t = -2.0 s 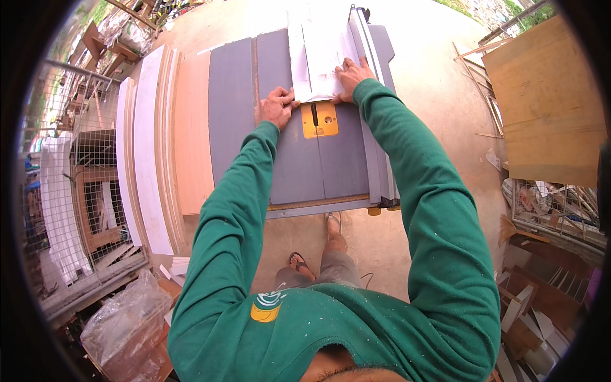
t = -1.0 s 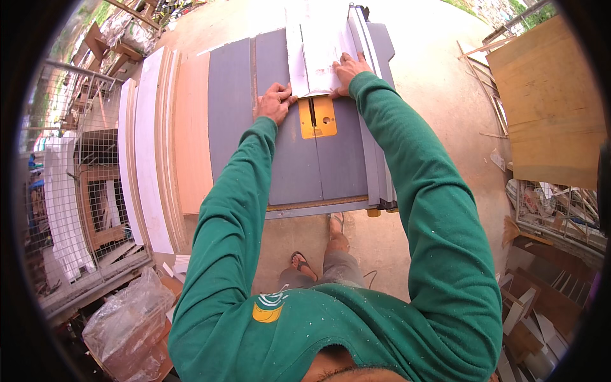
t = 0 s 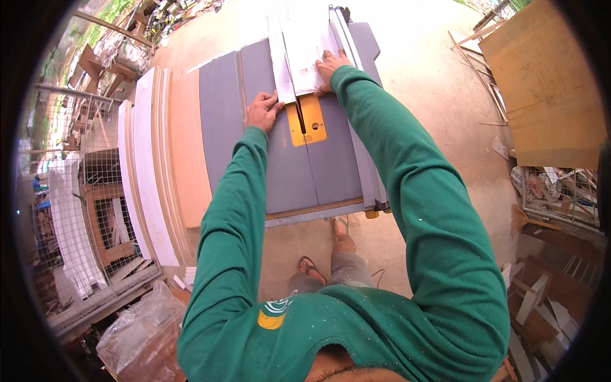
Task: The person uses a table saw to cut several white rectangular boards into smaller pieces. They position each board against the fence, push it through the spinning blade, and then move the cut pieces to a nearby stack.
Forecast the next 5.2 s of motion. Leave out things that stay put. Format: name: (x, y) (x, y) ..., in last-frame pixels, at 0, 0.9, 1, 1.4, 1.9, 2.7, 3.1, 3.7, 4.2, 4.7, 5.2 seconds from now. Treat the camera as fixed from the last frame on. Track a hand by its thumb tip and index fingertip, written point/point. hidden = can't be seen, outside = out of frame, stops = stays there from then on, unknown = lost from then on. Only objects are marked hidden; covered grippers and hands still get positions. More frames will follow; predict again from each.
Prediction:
wide white board: (306, 48) (311, 39) (307, 39) (306, 32) (306, 11) (273, 137) (150, 203) (142, 182) (145, 190) stops
narrow white strip: (279, 55) (255, 91) (247, 114) (248, 149) (243, 160) (243, 160) (243, 160) (243, 160) (262, 150) (140, 167) (118, 189)
left hand: (282, 103)/(278, 95) (237, 175)/(234, 161) (239, 214)/(235, 199) (262, 267)/(256, 255) (240, 252)/(233, 240) (255, 206)/(265, 187) (174, 271)/(172, 253) (158, 246)/(166, 232) (205, 270)/(214, 268) (200, 248)/(184, 221) (146, 225)/(137, 221)
right hand: (317, 97)/(319, 63) (319, 87)/(318, 54) (318, 85)/(318, 53) (323, 63)/(320, 39) (326, 18)/(329, 15) (304, 170)/(288, 158) (182, 261)/(180, 241) (164, 243)/(169, 227) (283, 212)/(291, 218) (200, 257)/(209, 242) (253, 264)/(259, 254)

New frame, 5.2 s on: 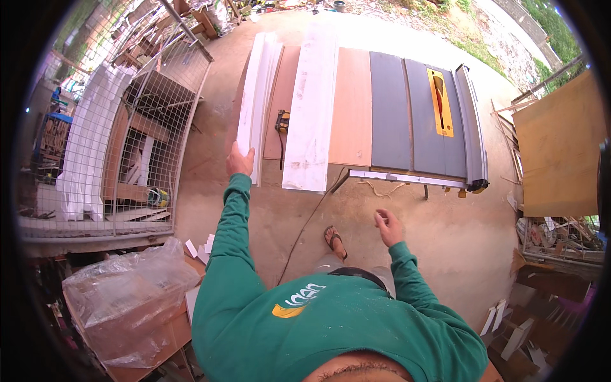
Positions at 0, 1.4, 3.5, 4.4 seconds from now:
narrow white strip: (252, 94) hidden (271, 115) (271, 115)
large white panel: hidden (397, 338) (529, 238) (483, 230)
left hand: (252, 150)/(237, 143) (406, 305)/(408, 298) (491, 239)/(479, 239) (431, 222)/(427, 222)
right hand: (376, 217)/(377, 212) (376, 355)/(372, 359) unknown

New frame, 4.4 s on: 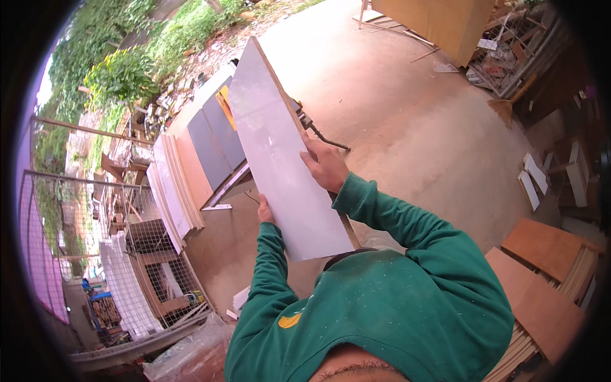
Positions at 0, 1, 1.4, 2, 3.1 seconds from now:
large white panel: (282, 162) (282, 224) (292, 210) (288, 198) (277, 183)
left hand: (259, 194)/(274, 191) (269, 260)/(275, 262) (279, 249)/(276, 245) (280, 243)/(279, 238) (271, 229)/(270, 224)
right hand: (304, 154)/(303, 135) (313, 212)/(318, 201) (325, 201)/(330, 190) (289, 152)/(274, 129) (289, 134)/(269, 118)

